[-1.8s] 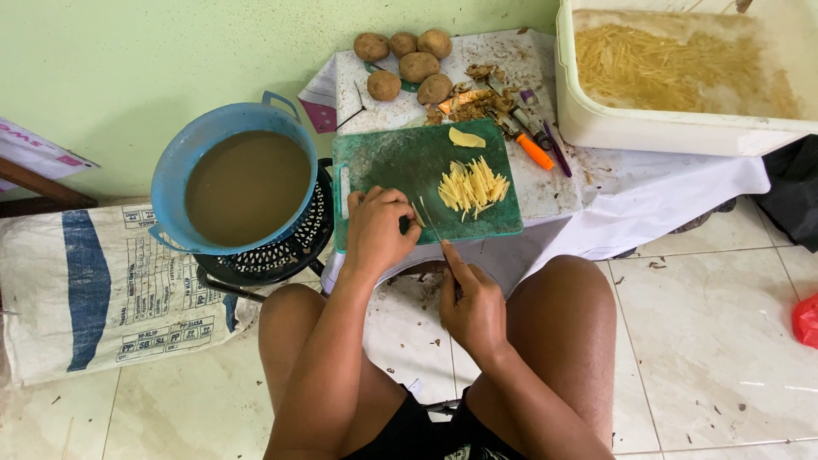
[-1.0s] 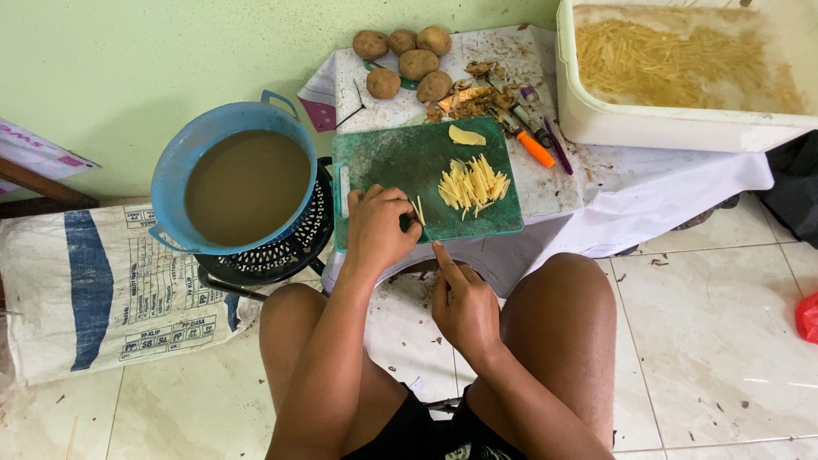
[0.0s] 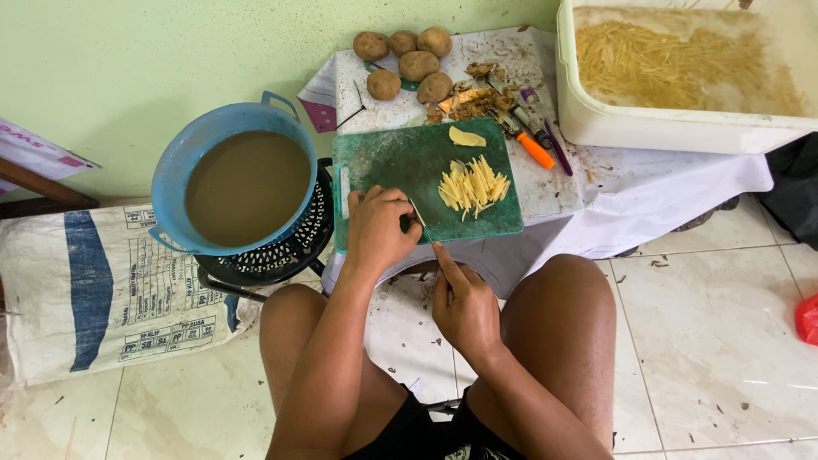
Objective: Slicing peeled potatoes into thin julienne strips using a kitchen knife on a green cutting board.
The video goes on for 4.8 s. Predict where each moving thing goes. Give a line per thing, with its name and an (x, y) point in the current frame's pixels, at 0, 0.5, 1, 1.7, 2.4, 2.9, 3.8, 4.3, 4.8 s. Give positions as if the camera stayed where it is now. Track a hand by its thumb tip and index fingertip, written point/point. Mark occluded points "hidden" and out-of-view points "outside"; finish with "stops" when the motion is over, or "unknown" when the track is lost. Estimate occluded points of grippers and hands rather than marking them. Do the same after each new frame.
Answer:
black-handled kitchen knife: (433, 243) (431, 238) (435, 245) (431, 242) (429, 237) (431, 239) (453, 232) (467, 233) (470, 223)
narrow potato sliver: (415, 213) (415, 211) (417, 214) (426, 210) (426, 210) (426, 210) (440, 197) hidden hidden
left hand: (412, 224)/(412, 223) (412, 224)/(412, 222) (411, 225)/(411, 223) (403, 222)/(403, 220) (405, 221)/(404, 219) (406, 217)/(402, 216) (403, 204)/(406, 197) (460, 207)/(456, 201) (438, 182)/(439, 170)
right hand: (447, 277)/(435, 244) (443, 271)/(433, 240) (446, 277)/(436, 245) (445, 276)/(437, 243) (441, 269)/(433, 238) (443, 273)/(435, 241) (466, 266)/(453, 236) (476, 260)/(460, 234) (477, 256)/(472, 225)

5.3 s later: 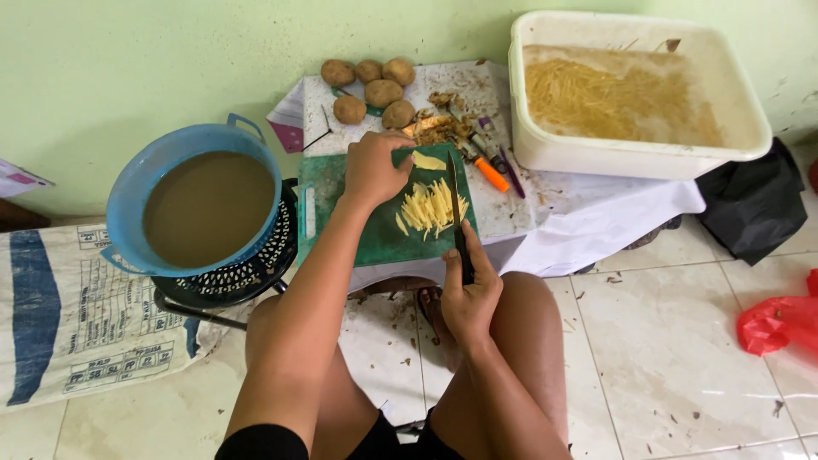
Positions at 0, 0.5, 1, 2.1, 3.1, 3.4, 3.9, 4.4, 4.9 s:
black-handled kitchen knife: (459, 222) (463, 219) (460, 223) (398, 254) (393, 247) (400, 259) (398, 254) (409, 253) (397, 256)
flat peeled potato slice: (427, 162) (427, 161) (399, 162) (376, 233) stops
left hand: (409, 157)/(415, 147) (422, 161)/(414, 151) (390, 165)/(394, 157) (376, 245)/(377, 238) stops
right hand: (458, 253)/(467, 223) (463, 251)/(471, 219) (462, 253)/(469, 222) (413, 285)/(401, 255) (406, 278)/(395, 248) (414, 292)/(403, 261) (411, 287)/(402, 257) (421, 283)/(414, 253) (408, 286)/(399, 256)

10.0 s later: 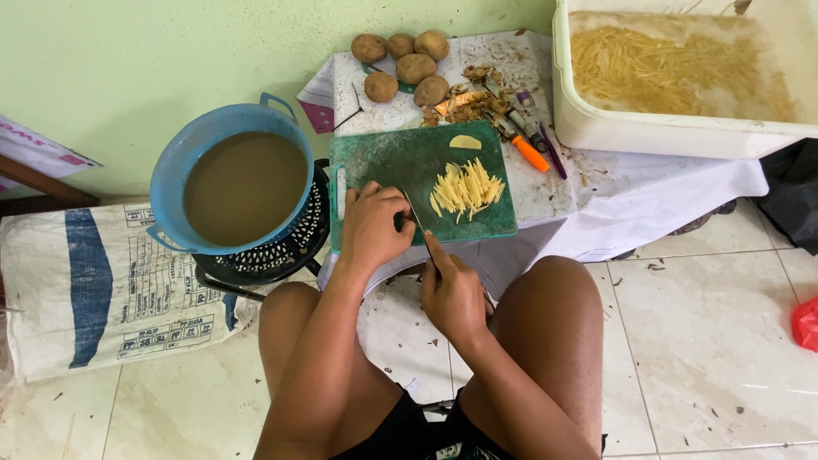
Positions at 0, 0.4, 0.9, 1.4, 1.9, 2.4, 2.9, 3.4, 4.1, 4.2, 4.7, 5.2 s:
black-handled kitchen knife: (424, 233) (444, 235) (431, 236) (426, 238) (420, 229) (422, 231) (424, 235) (427, 241) (444, 231) (443, 231) (426, 236) (424, 236)
right hand: (434, 265)/(428, 235) (454, 267)/(448, 237) (440, 270)/(433, 238) (436, 270)/(428, 240) (430, 261)/(422, 232) (433, 264)/(425, 235) (434, 267)/(427, 238) (437, 273)/(431, 244) (454, 262)/(449, 230) (452, 262)/(448, 230) (436, 269)/(429, 237) (434, 268)/(427, 238)

